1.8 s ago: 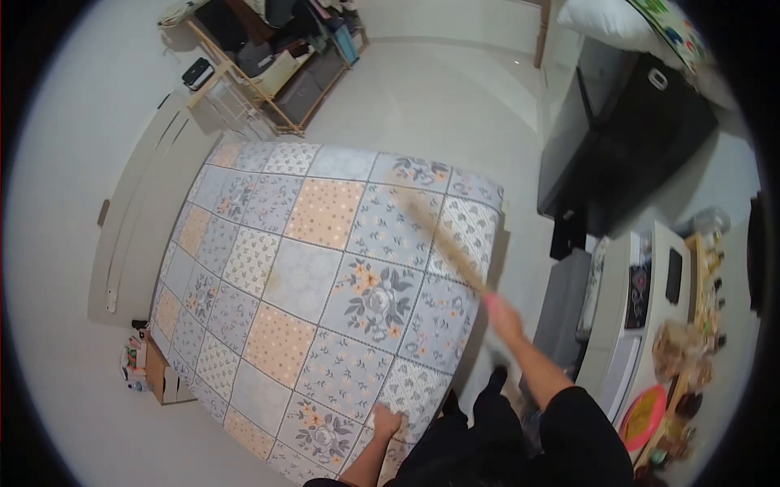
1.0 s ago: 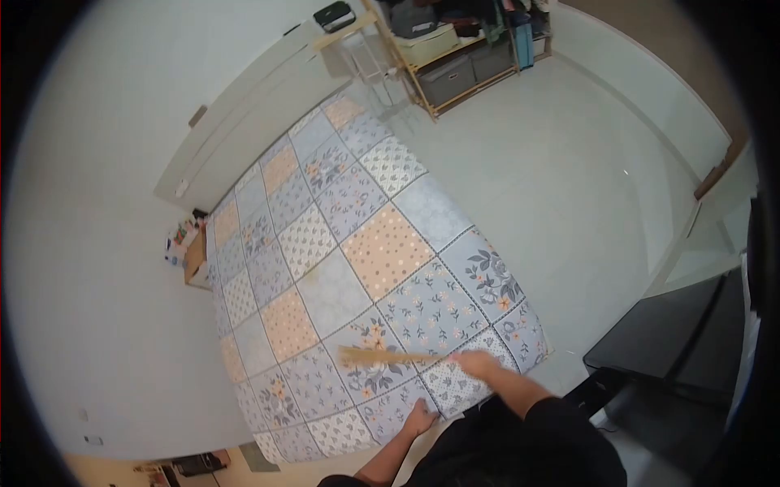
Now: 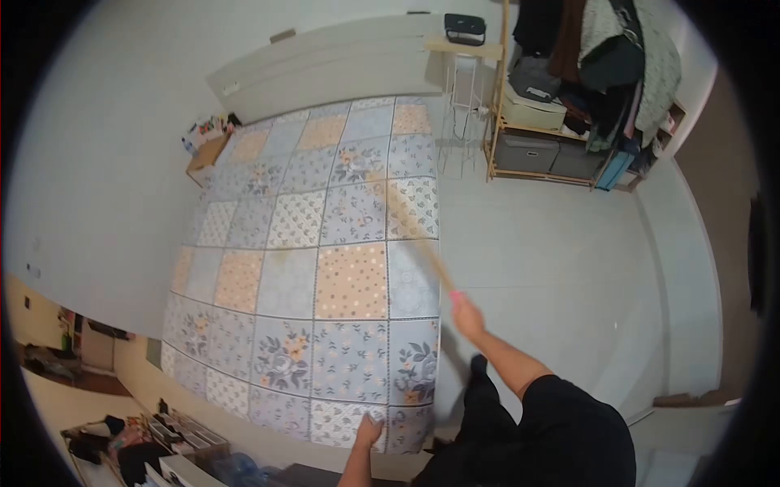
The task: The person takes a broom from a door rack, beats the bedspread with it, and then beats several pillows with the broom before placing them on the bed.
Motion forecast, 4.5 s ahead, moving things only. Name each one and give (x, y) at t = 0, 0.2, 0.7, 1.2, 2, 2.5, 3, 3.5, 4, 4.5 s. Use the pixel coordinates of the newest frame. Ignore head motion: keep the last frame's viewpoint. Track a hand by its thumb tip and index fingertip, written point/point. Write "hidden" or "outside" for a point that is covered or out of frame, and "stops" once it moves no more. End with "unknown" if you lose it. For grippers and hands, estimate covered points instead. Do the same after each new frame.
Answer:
straw broom with pink handle: (420, 241) (347, 309) (402, 141) (428, 126) (392, 181) (320, 308) (301, 341) (293, 331) (256, 317) (227, 336)
left hand: (383, 419)/(366, 411) (409, 370)/(391, 364) (420, 313)/(397, 314) (422, 318)/(405, 320) (437, 360)/(413, 363) (458, 418)/(447, 430) (454, 434)/(450, 442) (424, 448)/(416, 464) (390, 412)/(376, 449) (390, 411)/(377, 450)
right hand: (455, 303)/(456, 302) (409, 311)/(411, 313) (432, 176)/(432, 175) (431, 151)/(435, 153) (428, 215)/(430, 215) (373, 310)/(376, 310) (355, 353)/(363, 352) (337, 353)/(346, 351) (285, 337)/(293, 336) (258, 352)/(266, 349)

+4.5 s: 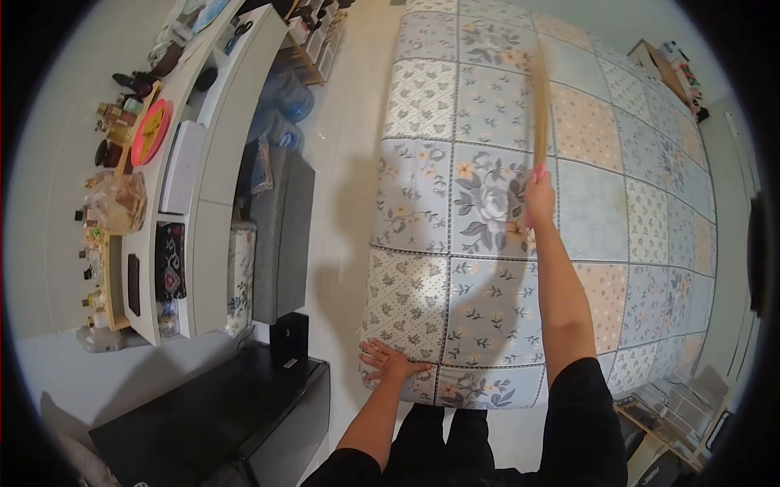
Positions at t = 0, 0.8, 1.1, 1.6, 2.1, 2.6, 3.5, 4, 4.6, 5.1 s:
straw broom with pink handle: (541, 119) (416, 319) (622, 325) (556, 319) (465, 380) (633, 409) (702, 298) (693, 288) (659, 391) (662, 235)
left hand: (430, 366)/(369, 341) (414, 376)/(373, 348) (352, 378)/(356, 383) (413, 426)/(403, 426) (434, 375)/(432, 377) (566, 369)/(568, 341) (626, 318)/(614, 287) (627, 319)/(615, 287) (639, 327)/(624, 295) (485, 368)/(458, 352)
right hand: (522, 172)/(522, 181) (469, 394)/(470, 389) (588, 375)/(579, 379) (546, 401)/(542, 396) (503, 427)/(500, 425) (609, 416)/(602, 418) (687, 316)/(688, 313) (677, 313)/(680, 309) (634, 406)/(641, 404) (648, 282)/(637, 281)

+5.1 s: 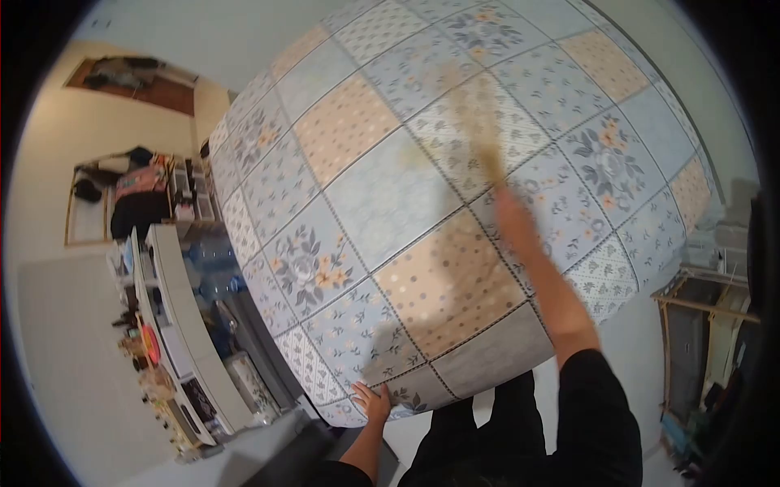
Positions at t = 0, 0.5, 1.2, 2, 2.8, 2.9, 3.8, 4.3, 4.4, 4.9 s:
straw broom with pink handle: (483, 136) (353, 194) (432, 21) (496, 8) outside (394, 20) (310, 126) (469, 94) (361, 153) (281, 175)
left hand: (388, 385)/(360, 381) (366, 328)/(344, 327) (377, 225)/(354, 217) (378, 228)/(355, 220) (378, 230)/(355, 219) (379, 230)/(355, 219) (376, 231)/(354, 219) (376, 225)/(352, 216) (372, 251)/(347, 241) (319, 366)/(297, 380)
right hand: (501, 207)/(499, 211) (414, 269)/(417, 259) (450, 54)/(457, 57) (496, 37)/(502, 38) (486, 19)/(490, 22) (430, 44)/(429, 42) (373, 149)/(364, 140) (494, 157)/(495, 162) (410, 197)/(410, 189) (314, 215)/(324, 214)

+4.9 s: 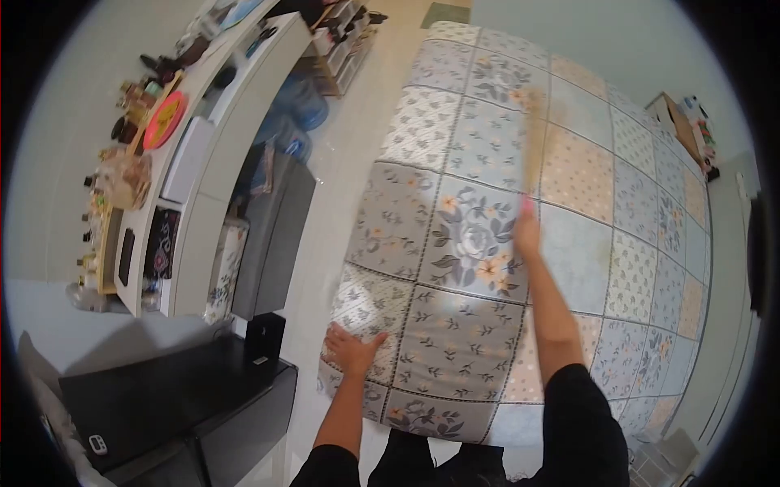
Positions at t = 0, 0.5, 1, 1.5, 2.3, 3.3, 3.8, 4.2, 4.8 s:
straw broom with pink handle: (533, 152) (523, 236) (445, 292) (452, 329) (380, 72) (508, 66) (511, 87) (502, 91) (496, 90)
left hand: (383, 337)/(331, 326) (322, 377)/(332, 379) (327, 428)/(331, 425) (236, 355)/(238, 345) (242, 222)/(244, 224) (364, 53)/(360, 59) (409, 69)/(407, 92) (437, 67)/(442, 86) (418, 79)/(414, 95)
right hand: (524, 213)/(522, 216) (491, 307)/(499, 293) (406, 376)/(415, 361) (401, 384)/(413, 372) (395, 122)/(402, 122) (470, 86)/(474, 92) (450, 93)/(458, 103) (448, 98)/(454, 110) (437, 91)/(439, 102)

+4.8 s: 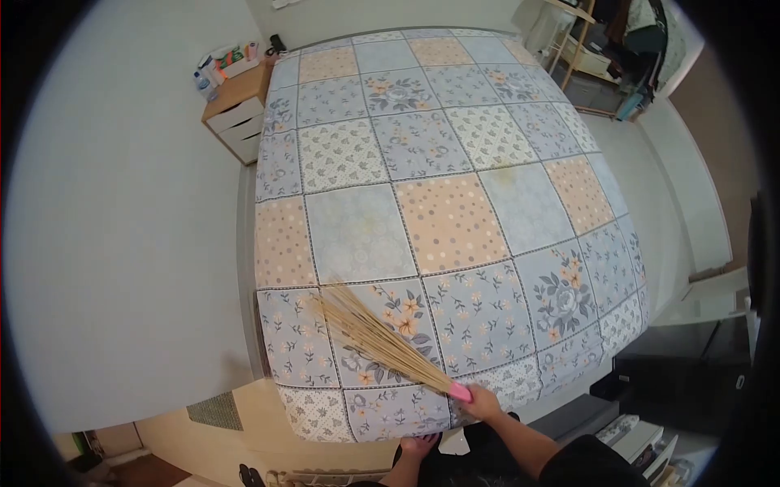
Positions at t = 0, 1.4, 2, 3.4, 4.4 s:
straw broom with pink handle: (392, 348) (506, 283) (509, 315) (516, 298) (331, 287)
left hand: (405, 425)/(420, 418) (483, 404)/(472, 384) (526, 402)/(523, 396) (502, 438)/(502, 420) (357, 464)/(348, 458)
right hand: (459, 403)/(464, 394) (560, 354)/(562, 339) (583, 375)/(580, 372) (551, 374)/(552, 365) (349, 397)/(339, 379)

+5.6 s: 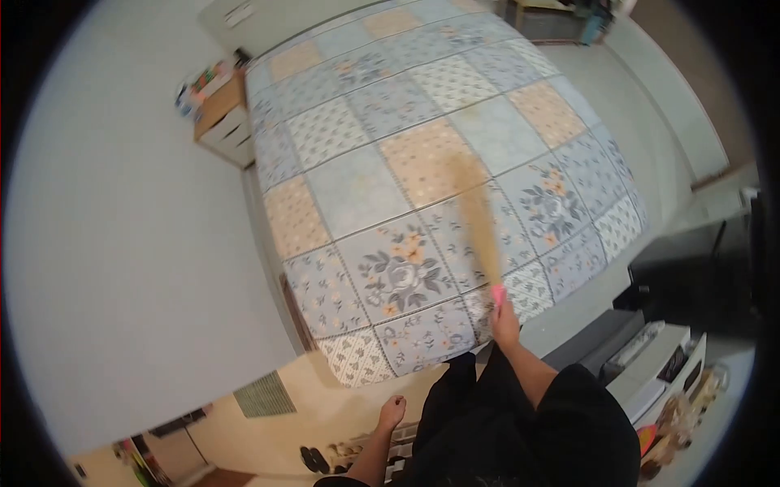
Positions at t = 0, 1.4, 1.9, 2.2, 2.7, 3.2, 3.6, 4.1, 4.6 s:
straw broom with pink handle: (480, 231) (679, 251) (608, 208) (612, 198) stops
left hand: (404, 399)/(402, 398) (641, 283)/(631, 285) (562, 232)/(554, 214) (573, 258)/(567, 244) (660, 219)/(653, 210) (685, 215)/(679, 206) (692, 165)/(685, 158) (655, 45)/(671, 60) (622, 56)/(616, 49)
right hand: (490, 314)/(493, 309) (641, 299)/(649, 293) (636, 303)/(640, 296) (713, 343)/(712, 342) unknown

